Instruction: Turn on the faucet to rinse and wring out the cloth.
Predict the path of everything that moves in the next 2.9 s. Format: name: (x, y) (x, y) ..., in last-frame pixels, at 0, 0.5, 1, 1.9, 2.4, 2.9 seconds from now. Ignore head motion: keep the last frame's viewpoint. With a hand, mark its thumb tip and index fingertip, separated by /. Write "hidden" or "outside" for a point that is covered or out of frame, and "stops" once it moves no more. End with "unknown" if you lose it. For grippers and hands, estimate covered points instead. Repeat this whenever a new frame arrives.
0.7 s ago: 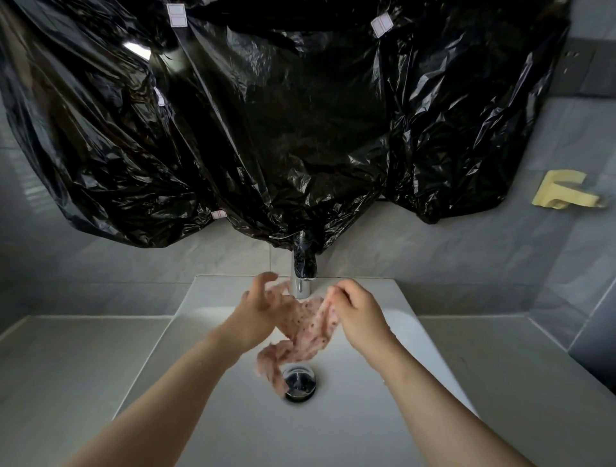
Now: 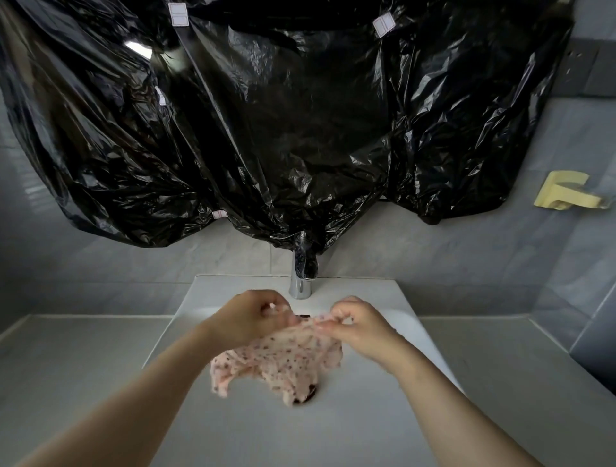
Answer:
pink speckled cloth: (284, 354) (305, 346) (292, 335) (295, 345) (320, 346) (353, 344)
left hand: (299, 322)/(292, 319) (269, 325)/(267, 305) (251, 321)/(245, 304) (255, 322)/(249, 324) (314, 320)/(328, 324) (337, 327)/(333, 316)
right hand: (315, 321)/(340, 327) (328, 304)/(345, 319) (355, 318)/(349, 312) (347, 321)/(351, 326) (334, 304)/(325, 310) (358, 328)/(357, 318)

